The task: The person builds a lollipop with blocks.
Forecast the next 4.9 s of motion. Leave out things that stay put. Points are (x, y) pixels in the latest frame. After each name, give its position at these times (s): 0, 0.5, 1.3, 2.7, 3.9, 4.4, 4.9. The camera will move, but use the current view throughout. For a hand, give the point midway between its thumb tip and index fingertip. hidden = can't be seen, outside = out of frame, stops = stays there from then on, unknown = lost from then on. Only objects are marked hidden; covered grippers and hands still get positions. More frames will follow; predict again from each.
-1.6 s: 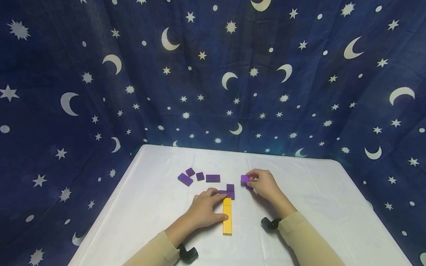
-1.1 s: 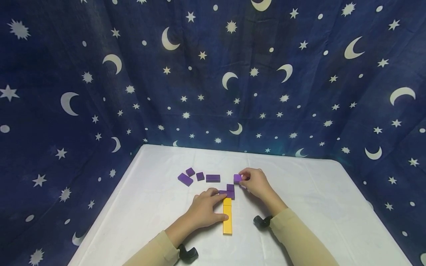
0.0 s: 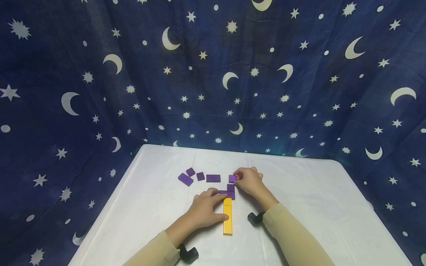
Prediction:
right hand: (235, 179) (234, 179) (234, 180) (238, 178) (253, 182) stops

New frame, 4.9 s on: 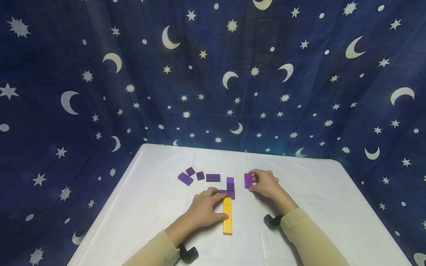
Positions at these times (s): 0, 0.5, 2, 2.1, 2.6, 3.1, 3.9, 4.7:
bright purple rectangular block: (248, 181) (243, 182) (238, 184) stops
right hand: (251, 183) (246, 184) (240, 186) stops

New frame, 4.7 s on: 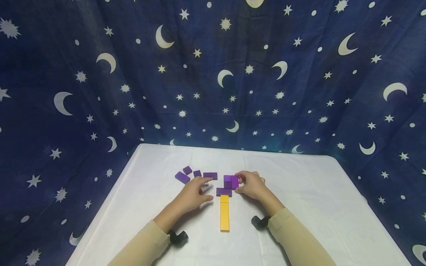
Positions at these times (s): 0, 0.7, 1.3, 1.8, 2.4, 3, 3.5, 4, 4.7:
small dark purple square block: (197, 174) (197, 174) (197, 174) (197, 174) (197, 174) (204, 176) (211, 180) (215, 183) (217, 183)
left hand: (214, 188) (209, 176) (201, 174) (199, 174) (198, 176) (206, 178) (213, 183) (216, 183) (218, 182)

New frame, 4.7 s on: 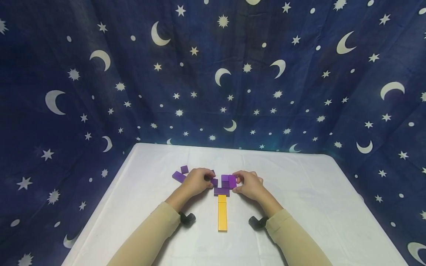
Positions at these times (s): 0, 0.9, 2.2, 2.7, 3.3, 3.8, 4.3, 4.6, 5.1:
left hand: (215, 182) (217, 182) (212, 175) (208, 175) stops

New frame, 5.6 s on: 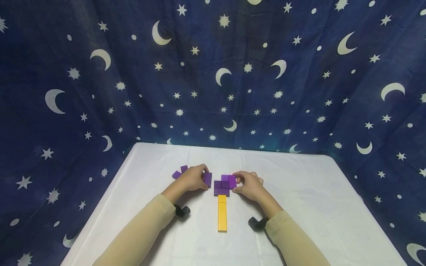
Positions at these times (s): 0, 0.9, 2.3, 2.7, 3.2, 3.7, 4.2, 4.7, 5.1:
left hand: (209, 182) (212, 183) (213, 182) (209, 179) (199, 175) (192, 172) (187, 168) stops

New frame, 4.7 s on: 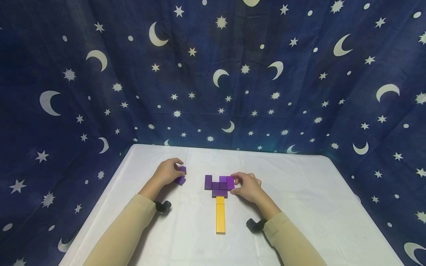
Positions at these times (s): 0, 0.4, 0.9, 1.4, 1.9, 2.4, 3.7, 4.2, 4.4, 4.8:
small purple square block: (182, 171) (183, 171) (184, 170) (188, 170) (196, 170) (204, 169) (215, 175) (216, 176) stops
left hand: (184, 169) (184, 170) (185, 171) (189, 171) (197, 171) (206, 172) (217, 177) (218, 179) stops

